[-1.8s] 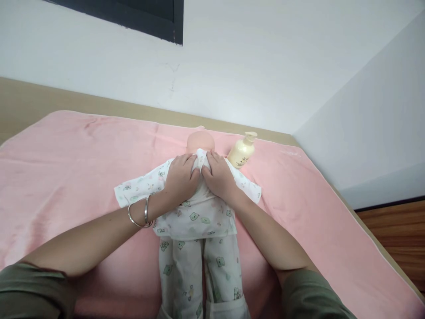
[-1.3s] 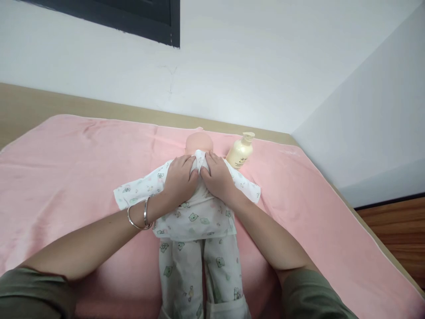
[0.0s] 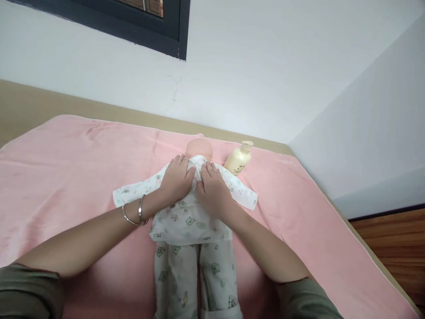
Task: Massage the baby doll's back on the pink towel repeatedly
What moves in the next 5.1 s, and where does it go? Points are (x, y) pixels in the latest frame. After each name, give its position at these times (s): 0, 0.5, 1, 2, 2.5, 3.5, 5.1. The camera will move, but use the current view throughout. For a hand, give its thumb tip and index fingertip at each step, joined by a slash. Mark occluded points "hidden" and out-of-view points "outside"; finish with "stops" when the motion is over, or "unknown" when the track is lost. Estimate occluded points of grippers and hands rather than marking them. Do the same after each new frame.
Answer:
left hand: (191, 165)/(193, 160) (180, 150)/(181, 139) (178, 147)/(184, 139) (195, 133)/(204, 133) unknown
right hand: (201, 179)/(201, 164) (202, 171)/(204, 152) (200, 174)/(202, 153) (243, 162)/(242, 139) (243, 155)/(242, 137) (236, 151)/(236, 139) (203, 190)/(240, 131)

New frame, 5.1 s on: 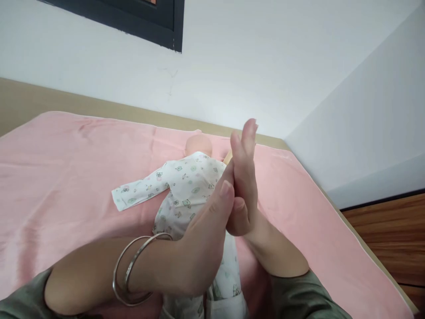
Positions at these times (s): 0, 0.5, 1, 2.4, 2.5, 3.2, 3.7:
right hand: (211, 186)/(248, 127) outside/(157, 220) (184, 274)/(198, 183) (203, 168)/(208, 154) (199, 176)/(198, 161) (197, 178)/(187, 164) (205, 161)/(206, 156)

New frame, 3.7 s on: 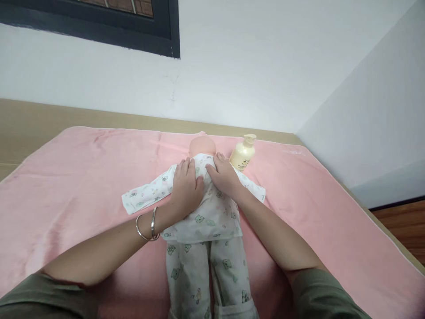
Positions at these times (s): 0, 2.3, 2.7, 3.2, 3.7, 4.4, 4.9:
left hand: (199, 176)/(196, 161) (202, 175)/(201, 173) (200, 172)/(200, 166) (200, 168)/(199, 166) (200, 168)/(199, 164) (196, 168)/(197, 172) (200, 173)/(202, 173)
right hand: (208, 163)/(210, 157) (208, 170)/(209, 167) (209, 169)/(210, 163) (208, 167)/(207, 161) (207, 167)/(207, 163) (205, 174)/(209, 162) (206, 168)/(210, 161)

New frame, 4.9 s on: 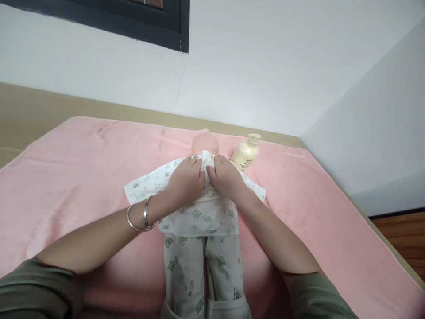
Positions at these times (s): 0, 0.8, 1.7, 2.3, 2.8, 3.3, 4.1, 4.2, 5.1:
left hand: (201, 169)/(204, 169) (197, 164)/(197, 170) (201, 164)/(201, 162) (203, 167)/(203, 160) (200, 165)/(202, 164) (195, 162)/(197, 168) (200, 170)/(204, 167) (202, 173)/(206, 168) (200, 166)/(201, 163)
right hand: (208, 165)/(212, 158) (205, 171)/(208, 159) (209, 161)/(210, 164) (208, 163)/(211, 161) (208, 168)/(208, 161) (204, 173)/(208, 160) (211, 166)/(208, 165) stops

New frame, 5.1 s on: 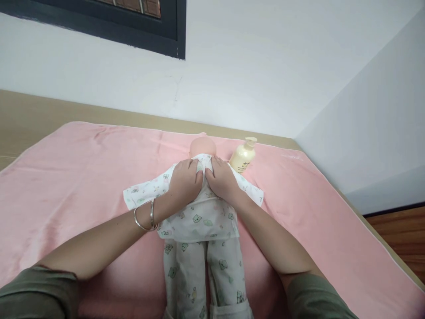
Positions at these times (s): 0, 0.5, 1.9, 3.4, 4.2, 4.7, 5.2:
left hand: (198, 170)/(200, 167) (196, 170)/(198, 173) (203, 177)/(202, 164) (196, 169)/(197, 170) (201, 176)/(201, 173) (198, 173)/(199, 176) unknown

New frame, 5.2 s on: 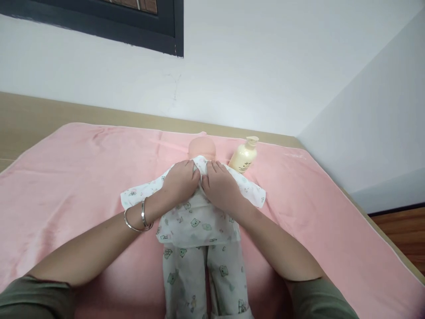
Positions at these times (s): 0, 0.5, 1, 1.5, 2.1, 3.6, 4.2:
right hand: (205, 174)/(205, 165) (206, 171)/(206, 164) (206, 170)/(203, 160) (207, 167)/(209, 156) (206, 171)/(209, 163) (205, 174)/(207, 163) (203, 176)/(204, 162)

